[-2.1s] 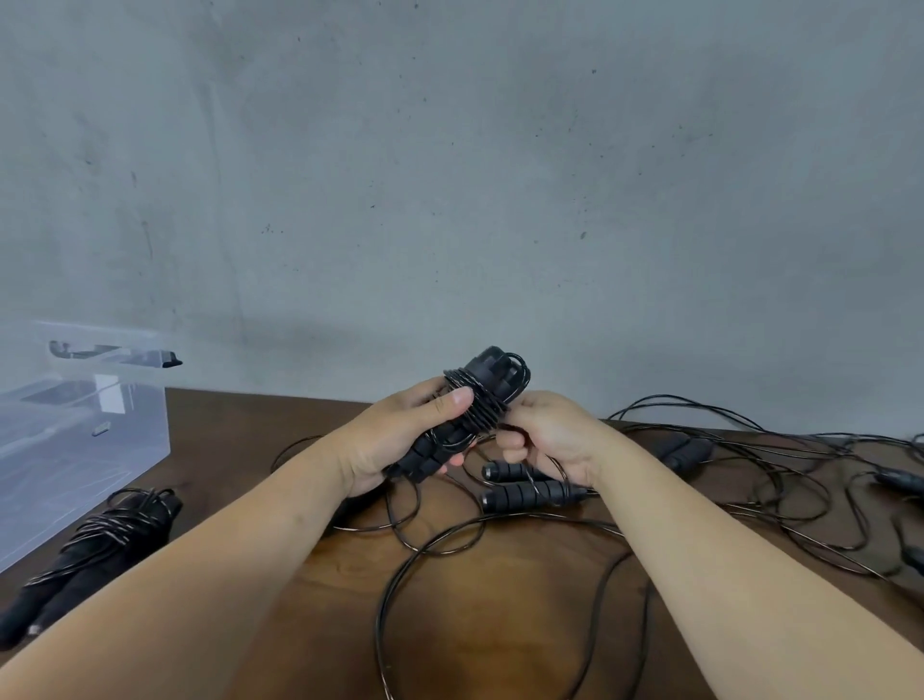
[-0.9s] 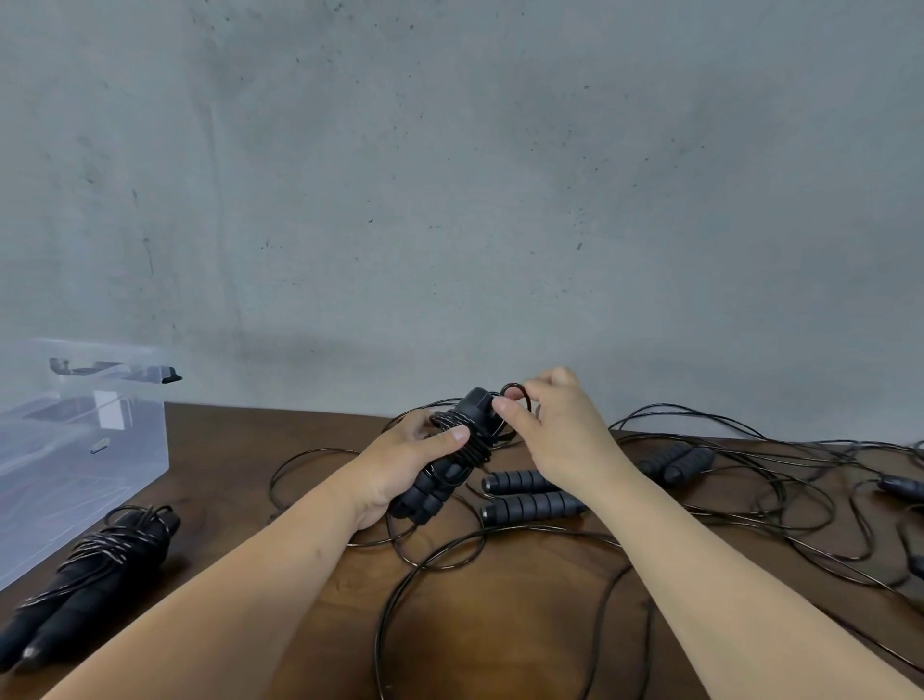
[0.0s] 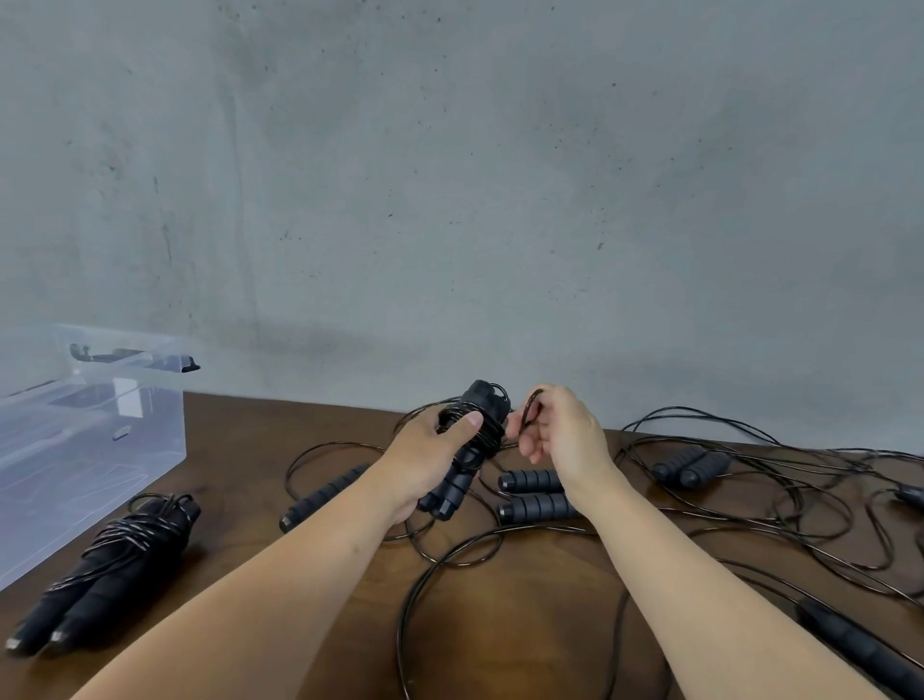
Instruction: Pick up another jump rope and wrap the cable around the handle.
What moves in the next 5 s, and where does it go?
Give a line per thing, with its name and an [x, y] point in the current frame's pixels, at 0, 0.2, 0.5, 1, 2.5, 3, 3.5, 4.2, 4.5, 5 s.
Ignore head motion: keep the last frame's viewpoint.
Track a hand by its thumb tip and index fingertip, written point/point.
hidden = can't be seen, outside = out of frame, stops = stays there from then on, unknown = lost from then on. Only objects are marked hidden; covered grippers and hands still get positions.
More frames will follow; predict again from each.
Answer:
black jump rope with foam handles: [466, 445] [464, 447] [454, 438] [439, 428] [443, 422] [444, 417] [447, 426] [453, 414] [459, 420] [465, 429]
left hand: [479, 411]/[479, 414] [476, 412]/[478, 413] [463, 404]/[466, 410] [449, 395]/[449, 397] [458, 426]/[446, 394] [462, 418]/[450, 396] [455, 410]/[451, 396] [466, 408]/[453, 390] [474, 425]/[458, 396] [483, 439]/[469, 404]
right hand: [535, 399]/[513, 421] [494, 413]/[502, 385] [501, 397]/[503, 394] [462, 394]/[472, 405] [485, 393]/[488, 401] [486, 384]/[474, 379] [489, 368]/[473, 371] [493, 384]/[480, 406] [494, 390]/[489, 410] [503, 388]/[509, 376]

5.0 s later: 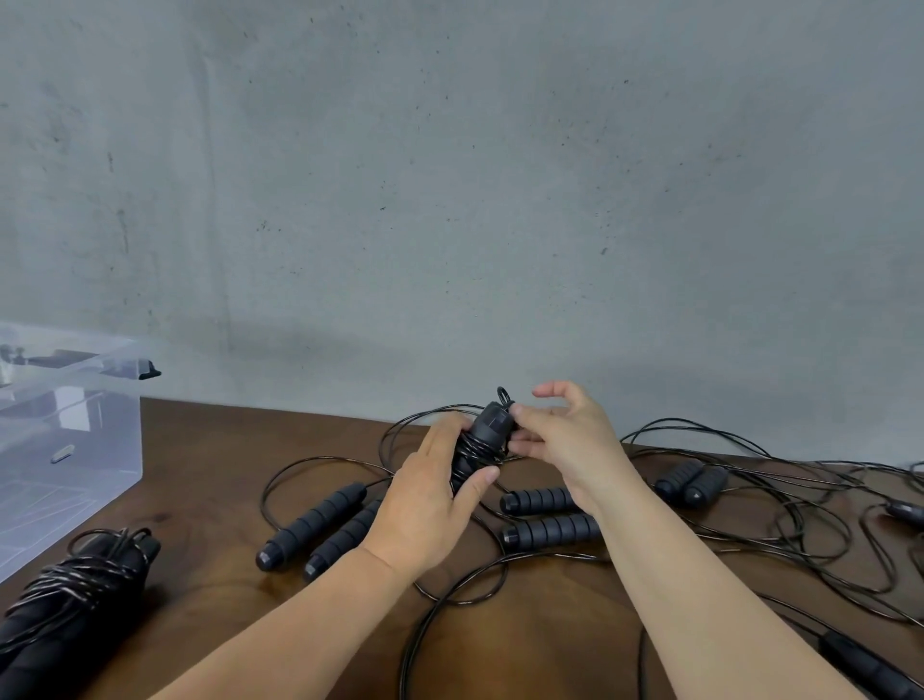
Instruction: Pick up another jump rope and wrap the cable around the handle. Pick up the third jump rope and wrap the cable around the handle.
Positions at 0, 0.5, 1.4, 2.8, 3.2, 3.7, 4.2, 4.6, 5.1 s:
black jump rope with foam handles: [476, 453] [484, 469] [435, 422] [165, 640] [155, 594] [155, 594] [155, 594] hidden hidden
black jump rope with foam handles: [326, 533] [326, 533] [326, 533] [326, 533] [352, 531] [366, 520] [375, 501] [414, 429] [439, 403]
left hand: [497, 465]/[480, 425] [504, 483]/[490, 443] [461, 425]/[421, 390] [157, 576]/[175, 553] [359, 494]/[313, 477] [370, 542]/[324, 516] [374, 541]/[356, 513] [398, 473]/[398, 437] [412, 444]/[424, 426]
right hand: [515, 406]/[521, 393] [511, 401]/[500, 399] [456, 407]/[442, 421] [198, 585]/[219, 581] [404, 449]/[400, 460] [393, 503]/[397, 505] [385, 498]/[391, 495] [470, 371]/[463, 390] [495, 337]/[473, 349]

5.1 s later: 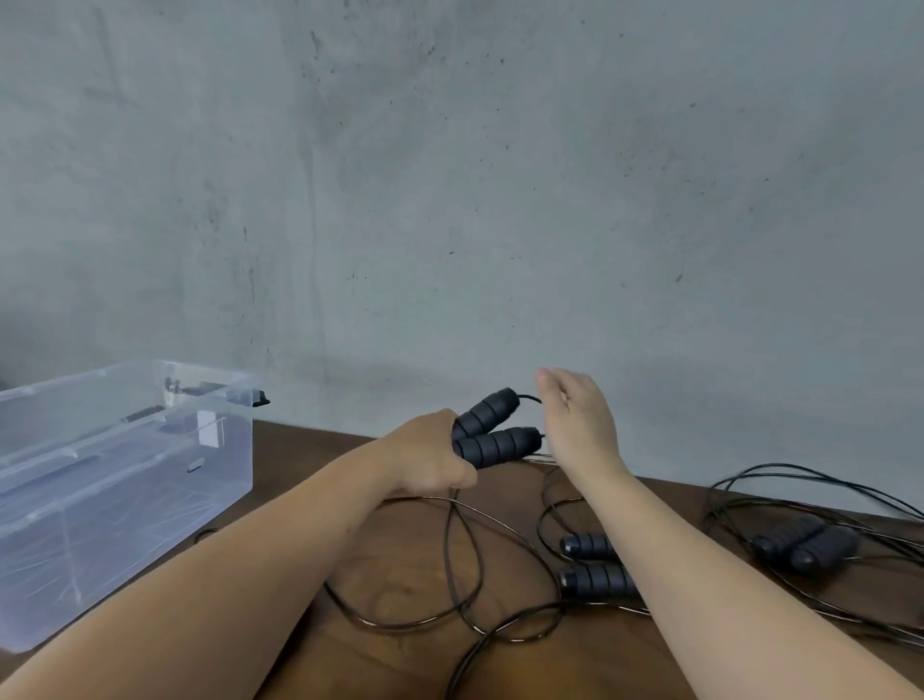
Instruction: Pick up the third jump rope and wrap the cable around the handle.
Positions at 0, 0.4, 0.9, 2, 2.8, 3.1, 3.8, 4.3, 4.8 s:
black jump rope with foam handles: [479, 436] [482, 436] [492, 408] [482, 435] [475, 394] [481, 440] [508, 476] [517, 462] [496, 381]
left hand: [460, 474]/[471, 457] [477, 481]/[471, 456] [506, 413]/[490, 423] [458, 470]/[477, 441] [459, 422]/[459, 404] [472, 455]/[473, 427] [487, 487]/[518, 457] [501, 499]/[516, 439] [491, 431]/[499, 388]
right hand: [544, 373]/[523, 384] [520, 451]/[514, 420] [540, 387]/[533, 397] [515, 410]/[514, 403] [496, 428]/[488, 448] [491, 437]/[488, 426] [513, 461]/[514, 454] [521, 441]/[521, 453] [509, 396]/[493, 418]

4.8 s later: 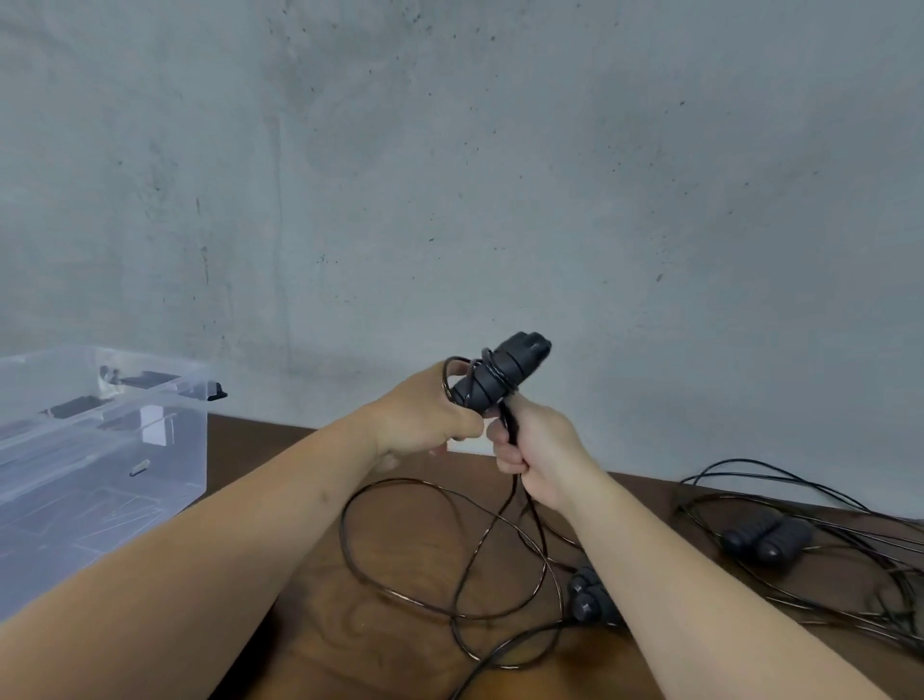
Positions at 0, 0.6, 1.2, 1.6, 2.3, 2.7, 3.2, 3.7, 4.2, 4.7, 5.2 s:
black jump rope with foam handles: [488, 378] [460, 418] [525, 398] [462, 374] [520, 480] [528, 416] [518, 466] [555, 464] [526, 422] [527, 436] [525, 442]
left hand: [485, 432]/[491, 386] [420, 415]/[442, 397] [494, 444]/[502, 367] [431, 404]/[441, 373] [478, 510]/[497, 486] [522, 469]/[537, 448] [486, 478]/[518, 426] [538, 541]/[564, 499] [520, 478]/[529, 435] [524, 473]/[513, 390] [546, 481]/[520, 435]
right hand: [499, 394]/[483, 417] [467, 429]/[483, 445] [510, 385]/[503, 378] [473, 424]/[457, 444] [507, 440]/[524, 437] [548, 417]/[535, 426] [557, 492]/[558, 499] [556, 435]/[567, 450] [556, 439]/[553, 445] [541, 411]/[540, 445] [524, 426]/[528, 460]

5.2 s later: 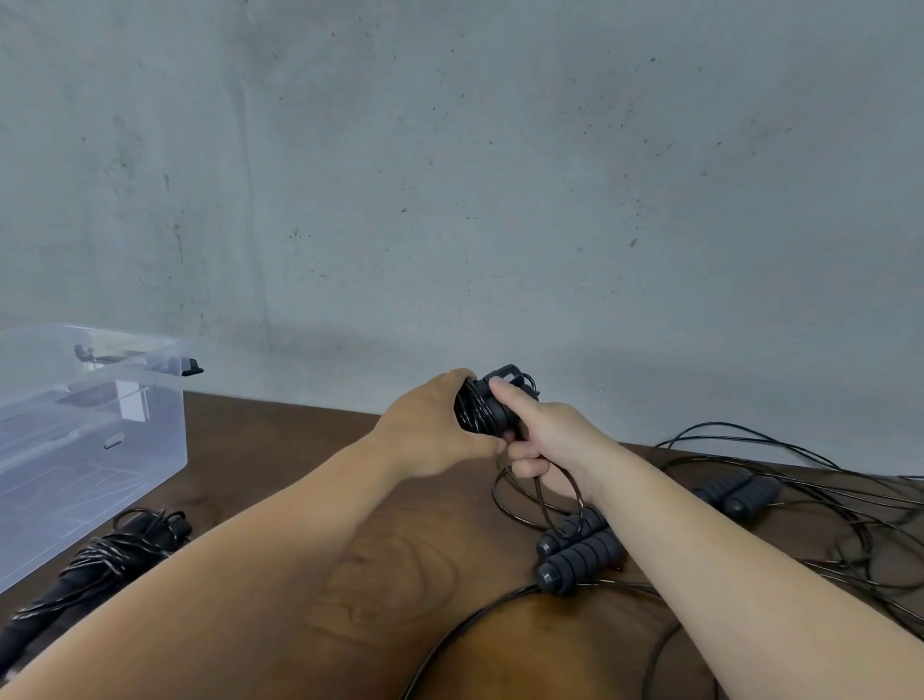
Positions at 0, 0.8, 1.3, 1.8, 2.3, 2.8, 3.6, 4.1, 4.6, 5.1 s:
black jump rope with foam handles: [487, 404] [492, 436] [485, 448] [492, 418] [498, 407] [502, 398] [516, 413] [500, 420] [495, 424] [495, 427]
left hand: [506, 440]/[484, 398] [520, 463]/[490, 438] [516, 451]/[499, 436] [508, 443]/[480, 403] [510, 424]/[479, 387] [533, 416]/[480, 384] [525, 436]/[492, 388] [503, 442]/[475, 387] [510, 449]/[479, 395] [521, 453]/[485, 398]
right hand: [484, 388]/[490, 422] [506, 413]/[511, 414] [492, 390]/[492, 388] [518, 368]/[508, 400] [541, 377]/[525, 400] [540, 367]/[528, 395] [572, 400]/[583, 410] [532, 408]/[541, 433] [523, 411]/[522, 388] [539, 403]/[534, 399]

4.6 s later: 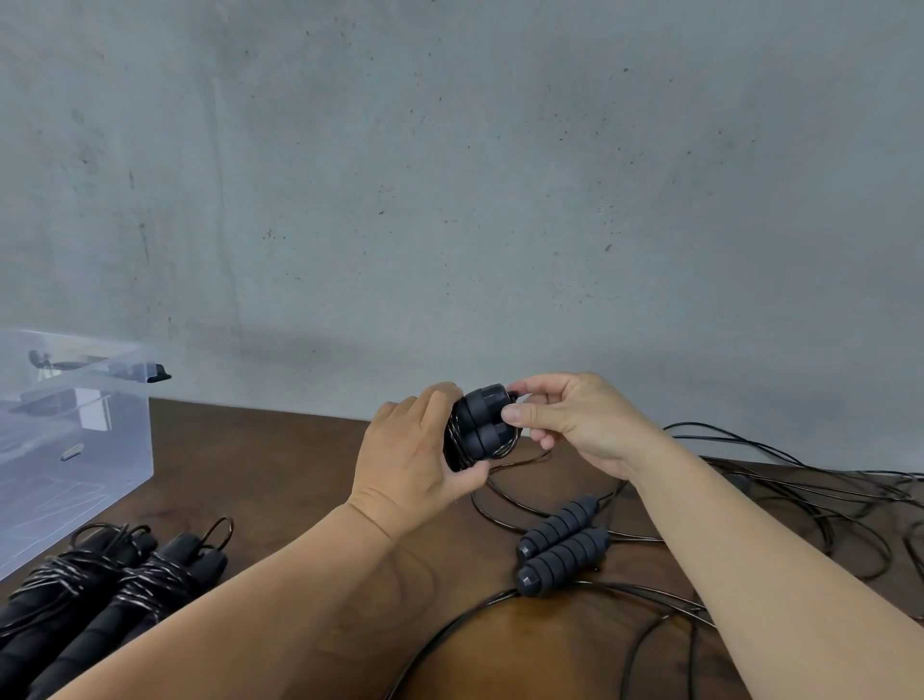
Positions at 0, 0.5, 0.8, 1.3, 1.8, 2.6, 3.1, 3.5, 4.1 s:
black jump rope with foam handles: [474, 429] [474, 432] [475, 433] [482, 433] [488, 449] [455, 408] [432, 425] [311, 421] [226, 452]
left hand: [489, 454]/[457, 400] [500, 458]/[464, 403] [500, 458]/[467, 407] [508, 458]/[475, 405] [512, 480]/[484, 423] [480, 431]/[434, 401] [458, 413]/[445, 398] [302, 385]/[324, 389] [214, 413]/[224, 414]
right hand: [501, 415]/[501, 392] [516, 408]/[512, 404] [513, 409]/[519, 409] [532, 408]/[519, 403] [550, 435]/[531, 426] [512, 376]/[508, 370] [449, 406]/[443, 425] [346, 398]/[337, 417] [260, 427]/[251, 442]

